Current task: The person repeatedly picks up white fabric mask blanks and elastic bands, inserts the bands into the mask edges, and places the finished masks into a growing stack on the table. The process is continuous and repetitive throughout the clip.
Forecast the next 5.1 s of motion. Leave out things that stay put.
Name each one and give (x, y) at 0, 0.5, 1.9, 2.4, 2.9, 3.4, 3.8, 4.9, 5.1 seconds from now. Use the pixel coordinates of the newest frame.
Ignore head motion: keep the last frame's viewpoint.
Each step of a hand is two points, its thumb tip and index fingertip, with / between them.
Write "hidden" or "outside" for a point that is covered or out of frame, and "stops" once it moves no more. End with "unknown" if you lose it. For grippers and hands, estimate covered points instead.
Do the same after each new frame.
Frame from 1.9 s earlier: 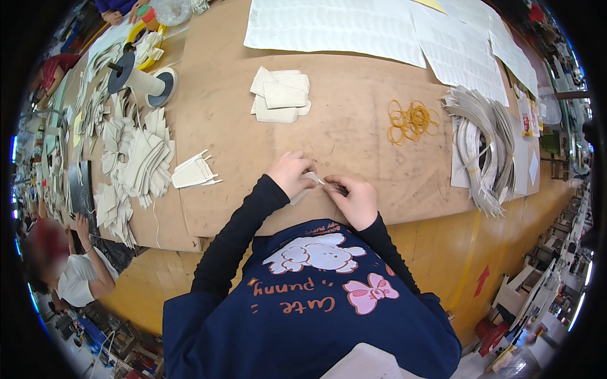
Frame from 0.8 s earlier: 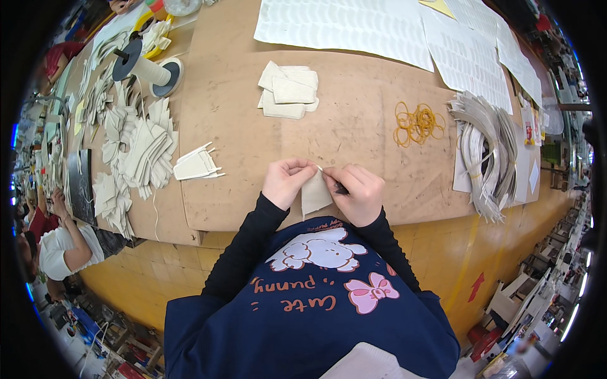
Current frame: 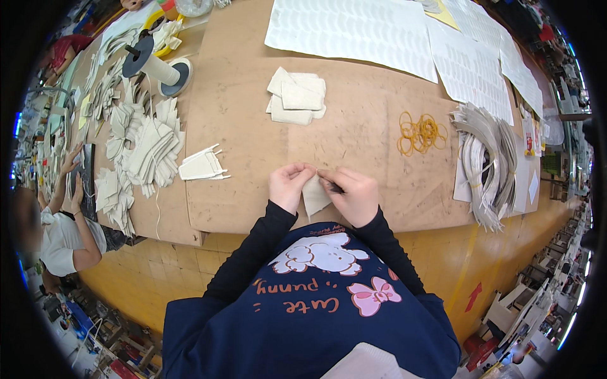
white fabric mask blank: (315, 196) (319, 188) (319, 207) (321, 209) (321, 209) (321, 207) (320, 206) (316, 205) (304, 217)
white elastic band: (318, 172) (327, 177) (322, 189) (331, 192) (331, 192) (330, 191) (334, 192) (365, 166) (359, 151)
dark thread snips: (335, 188) (353, 184) (340, 191) (353, 191) (349, 194) (348, 194) (354, 195) hidden hidden
left hand: (310, 168)/(313, 166) (309, 169)/(308, 165) (294, 204)/(303, 186) (299, 210)/(309, 191) (298, 210)/(309, 194) (302, 209)/(316, 189) (312, 209)/(329, 189) (316, 200)/(322, 184) (308, 206)/(315, 188)
right hand: (327, 184)/(325, 177) (334, 174)/(326, 186) (329, 190)/(333, 194) (337, 193)/(342, 196) (338, 194)/(342, 197) (338, 193)/(343, 195) (341, 193)/(347, 197) (447, 147)/(453, 138) (410, 154)/(411, 134)

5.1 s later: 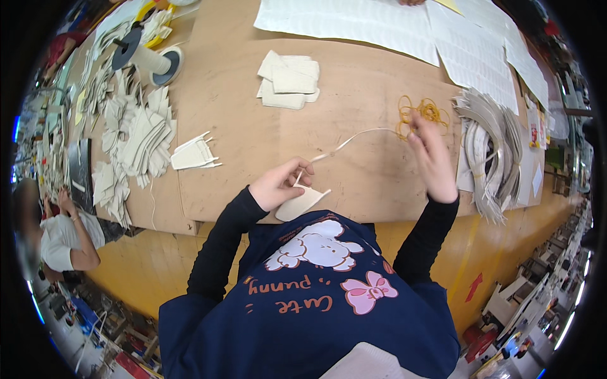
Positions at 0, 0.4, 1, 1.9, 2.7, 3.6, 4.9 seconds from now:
white fabric mask blank: (300, 204) (303, 211) (304, 214) (295, 225) (274, 158) (194, 158) (194, 158)
white elastic band: (356, 135) (365, 132) (363, 136) (353, 152) (405, 166) (304, 205) (443, 217)
dark thread snips: hidden (343, 205) (332, 200) (341, 179) (322, 167) hidden (502, 277)
left hand: (302, 193)/(310, 175) (304, 207)/(321, 172) (307, 208)/(325, 169) (299, 216)/(324, 191) (293, 162)/(296, 153) unknown
right hand: (410, 140)/(410, 119) (327, 188)/(318, 187) (319, 185)/(309, 186) (329, 180)/(321, 165) (309, 167)/(303, 163) (350, 216)/(347, 219) (497, 273)/(497, 274)

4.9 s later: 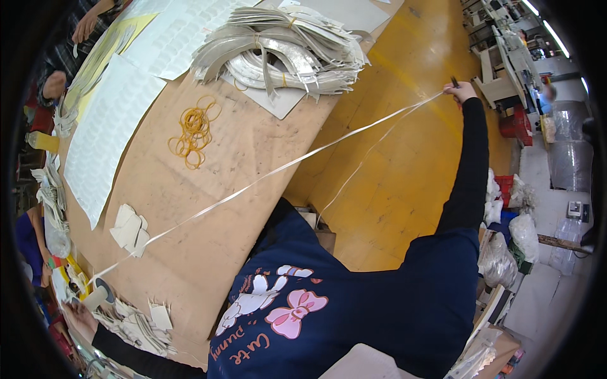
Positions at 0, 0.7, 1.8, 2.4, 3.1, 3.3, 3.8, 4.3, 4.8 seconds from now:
white elastic band: (280, 169) (172, 272) (372, 154) (271, 183) (223, 213) (219, 258) (204, 247) (201, 258) (202, 250)
dark thread snips: (455, 84) hidden (455, 92) (284, 111) (240, 195) (227, 234) (216, 230) (211, 239) (212, 234)
white fabric mask blank: hidden hidden hidden (155, 236) (204, 251) (192, 261) stops
pile of white fabric blanks: (130, 230) (130, 230) (138, 221) (144, 232) (148, 237) stops
left hand: (63, 305)/(62, 297) (128, 317)/(124, 316) (145, 238)/(135, 232) (170, 254)/(160, 250) (226, 275)/(216, 266) (209, 275)/(198, 268) (199, 260)/(201, 263) (196, 263)/(189, 259) (197, 261)/(200, 264)
right hand: (448, 87)/(448, 88) (335, 58)/(324, 55) (499, 80)/(497, 80) (276, 111)/(277, 114) (233, 212)/(232, 209) (222, 250)/(223, 246) (213, 242)/(217, 238) (205, 253)/(210, 250) (204, 244)/(213, 240)

